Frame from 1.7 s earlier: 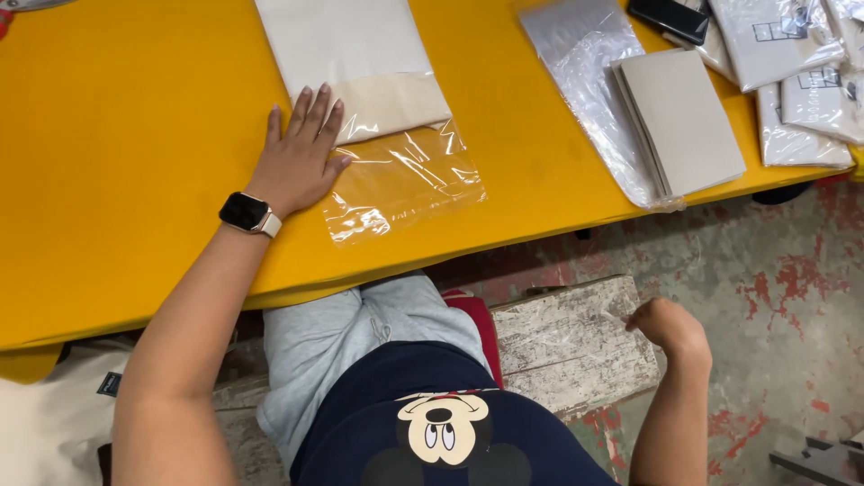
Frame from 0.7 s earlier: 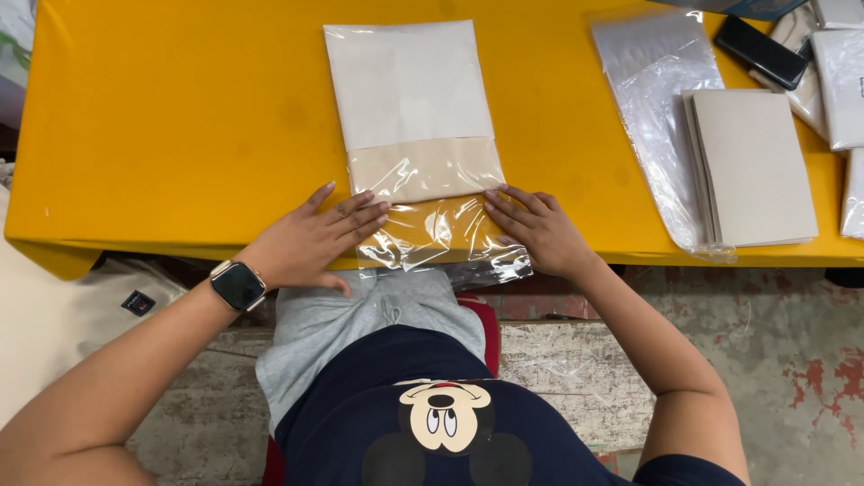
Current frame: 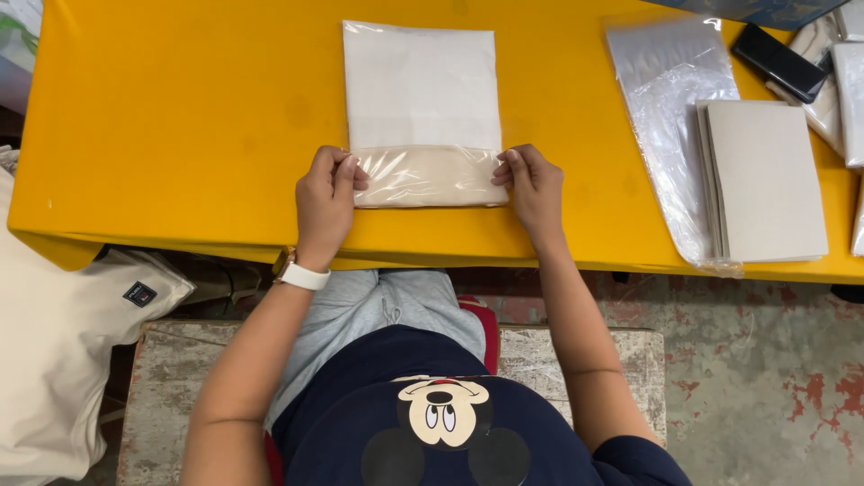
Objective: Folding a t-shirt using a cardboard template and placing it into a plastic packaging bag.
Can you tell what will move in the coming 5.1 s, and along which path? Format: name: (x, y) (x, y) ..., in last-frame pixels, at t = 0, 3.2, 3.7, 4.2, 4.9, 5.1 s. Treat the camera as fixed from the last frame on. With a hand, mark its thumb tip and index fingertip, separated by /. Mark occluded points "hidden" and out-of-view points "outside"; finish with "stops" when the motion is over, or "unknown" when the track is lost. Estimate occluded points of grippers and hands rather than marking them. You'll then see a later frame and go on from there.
folded cream t-shirt in clear plastic bag: (424, 116) (423, 112) (415, 99) stops
left hand: (347, 159)/(353, 166) (422, 56)/(424, 5) (356, 66)/(333, 8) (405, 159)/(388, 100) (405, 75)/(385, 18) (415, 89)/(411, 41)
right hand: (514, 151)/(500, 161) (439, 66)/(436, 35) (546, 105)/(520, 126) (492, 115)/(500, 125) (467, 76)/(487, 29) (426, 82)/(436, 39)

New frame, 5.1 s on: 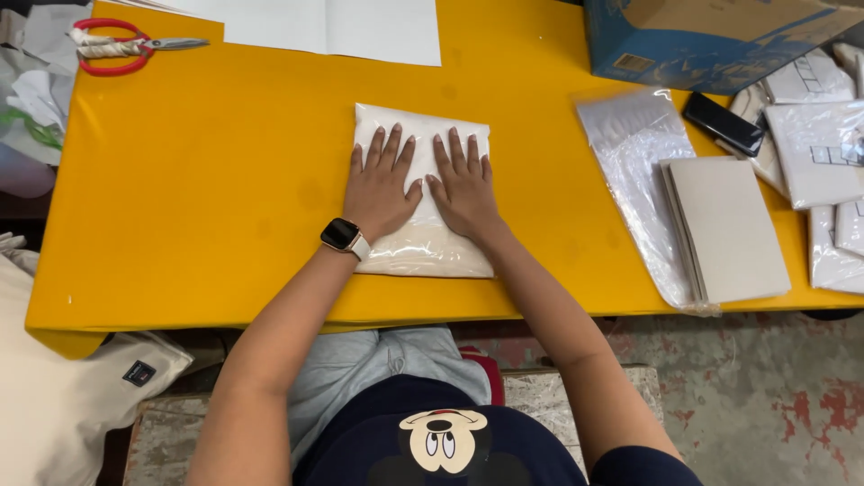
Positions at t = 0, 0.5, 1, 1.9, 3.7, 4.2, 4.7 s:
folded cream t-shirt in clear plastic bag: (423, 190) (422, 190) (440, 142) (434, 207) hidden hidden hidden
cream t-shirt with hang tag: (54, 412) (54, 412) (54, 412) (54, 412) (54, 412) outside outside
left hand: (419, 183)/(413, 142) (420, 177)/(411, 142) (387, 121)/(367, 88) (435, 224)/(425, 184) outside outside outside
right hand: (428, 177)/(435, 138) (425, 171)/(433, 140) (515, 140)/(517, 125) (442, 225)/(439, 189) unknown

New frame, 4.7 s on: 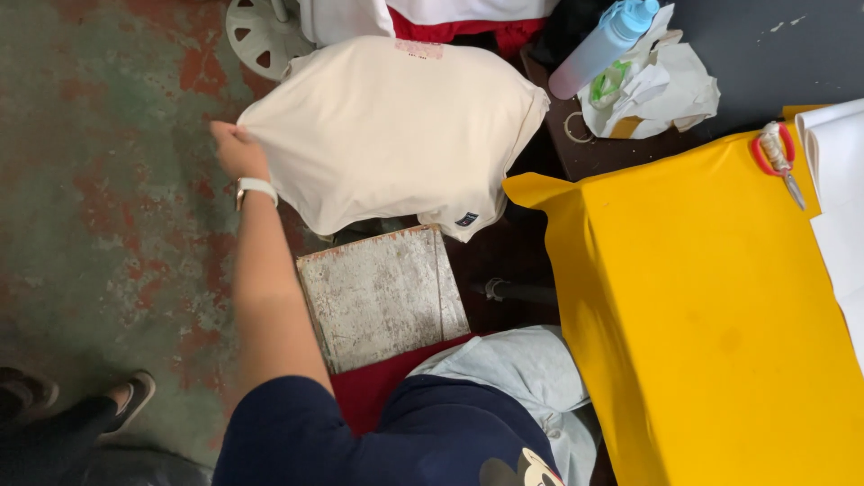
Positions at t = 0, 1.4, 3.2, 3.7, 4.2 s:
cream t-shirt with hang tag: (391, 128) (408, 149) (332, 14) (704, 233) (769, 346)
left hand: (243, 129)/(241, 133) (252, 260)/(198, 199) unknown
right hand: (759, 478)/(722, 456) (600, 271)/(596, 251) (690, 246)/(692, 249) outside outside

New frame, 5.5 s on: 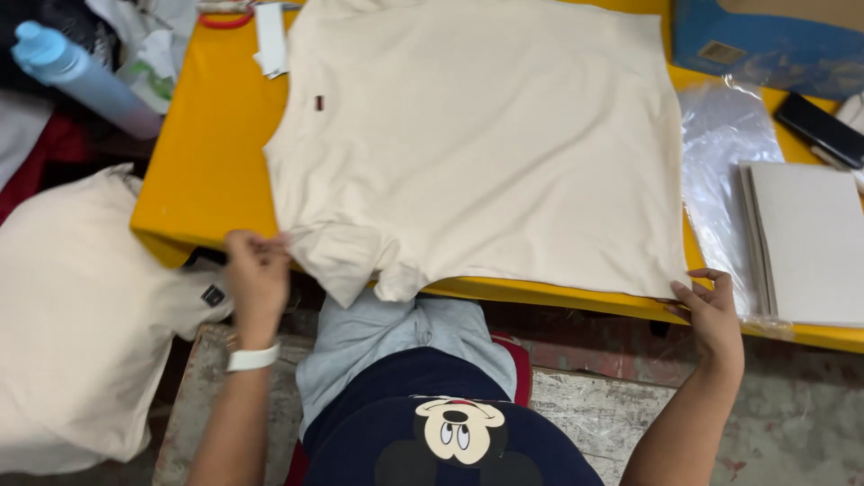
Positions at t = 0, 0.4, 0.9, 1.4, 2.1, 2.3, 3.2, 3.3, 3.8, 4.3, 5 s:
cream t-shirt with hang tag: (479, 149) (471, 173) (475, 160) (473, 146) (476, 135) (478, 132) (449, 120) (440, 128) (442, 149) (431, 162) (459, 161)
red-handled scissors: (236, 11) (236, 11) (236, 11) (225, 3) (280, 125) (286, 127) (262, 32) (256, 26) stops
left hand: (280, 247)/(261, 242) (293, 281)/(268, 283) (219, 51)/(231, 33) (207, 31)/(196, 1) (250, 125)/(253, 109) (256, 124)/(261, 109) (219, 6)/(219, 23) (214, 70)/(208, 83) (289, 266)/(268, 277) (261, 261)/(261, 237) (275, 164)/(261, 166)
right hand: (677, 283)/(695, 278) (684, 273)/(712, 248) (336, 131)/(323, 103) (331, 110)/(325, 109) (329, 109)/(326, 113) (328, 107)/(327, 111) (291, 113)/(282, 107) (275, 149)/(257, 157) (261, 182)/(247, 175) (353, 117)/(346, 115) (599, 274)/(585, 270)

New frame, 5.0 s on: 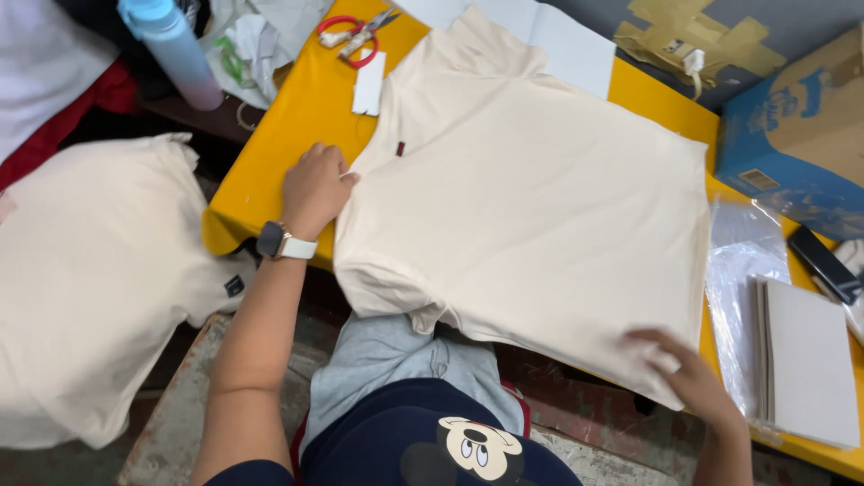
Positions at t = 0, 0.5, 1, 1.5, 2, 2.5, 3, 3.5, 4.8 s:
cream t-shirt with hang tag: (533, 216) (524, 217) (521, 186) (519, 175) (520, 182) (524, 212) (530, 218) (539, 217) (543, 221)
left hand: (356, 175)/(342, 173) (417, 53)/(390, 61) (396, 59)/(385, 55) (402, 59)/(383, 47) (399, 53)/(375, 54) (379, 67)/(368, 54) (319, 113)/(297, 137) (301, 237)/(297, 239) (382, 224)/(368, 185)
right hand: (643, 350)/(625, 342) (629, 207)/(623, 195) outside (426, 26)/(425, 28) (464, 1)/outside (666, 325)/(667, 312) (682, 368)/(703, 376) (625, 299)/(637, 274) (429, 347)/(440, 323)

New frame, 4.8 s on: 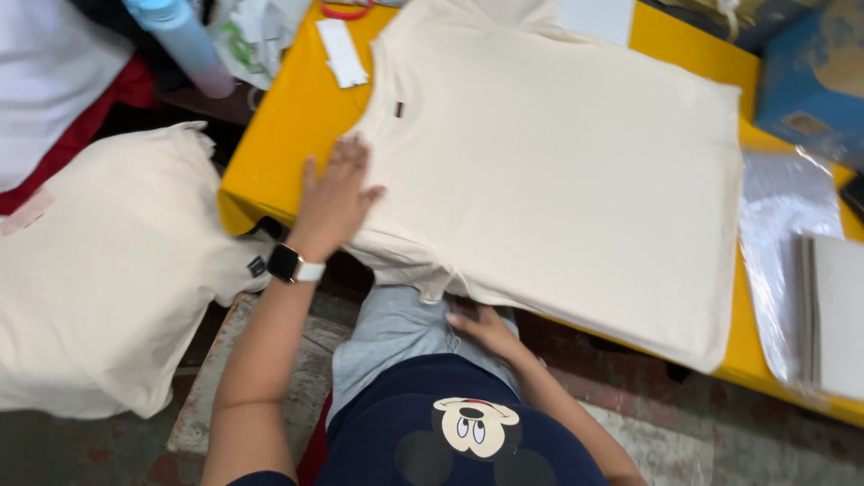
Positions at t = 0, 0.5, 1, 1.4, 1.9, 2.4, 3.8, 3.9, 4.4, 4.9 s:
cream t-shirt with hang tag: (553, 175) (547, 156) (547, 156) (547, 156) (547, 156) (547, 156) (547, 156) (544, 152) (535, 150) (546, 118)
grey cardboard template sheet: (840, 317) (840, 317) outside (577, 243) (527, 188) (437, 116) (429, 107) (430, 107) (429, 109) (493, 99)
left hand: (384, 188)/(369, 149) (352, 174)/(329, 132) unknown
right hand: (441, 312)/(453, 290) (620, 341)/(606, 320) (827, 328)/(840, 323) (604, 312)/(594, 305) (569, 154)/(578, 134) (465, 72)/(465, 55) (416, 159)/(403, 109) (416, 158)/(403, 107) (426, 160)/(406, 119) (463, 95)/(430, 113)

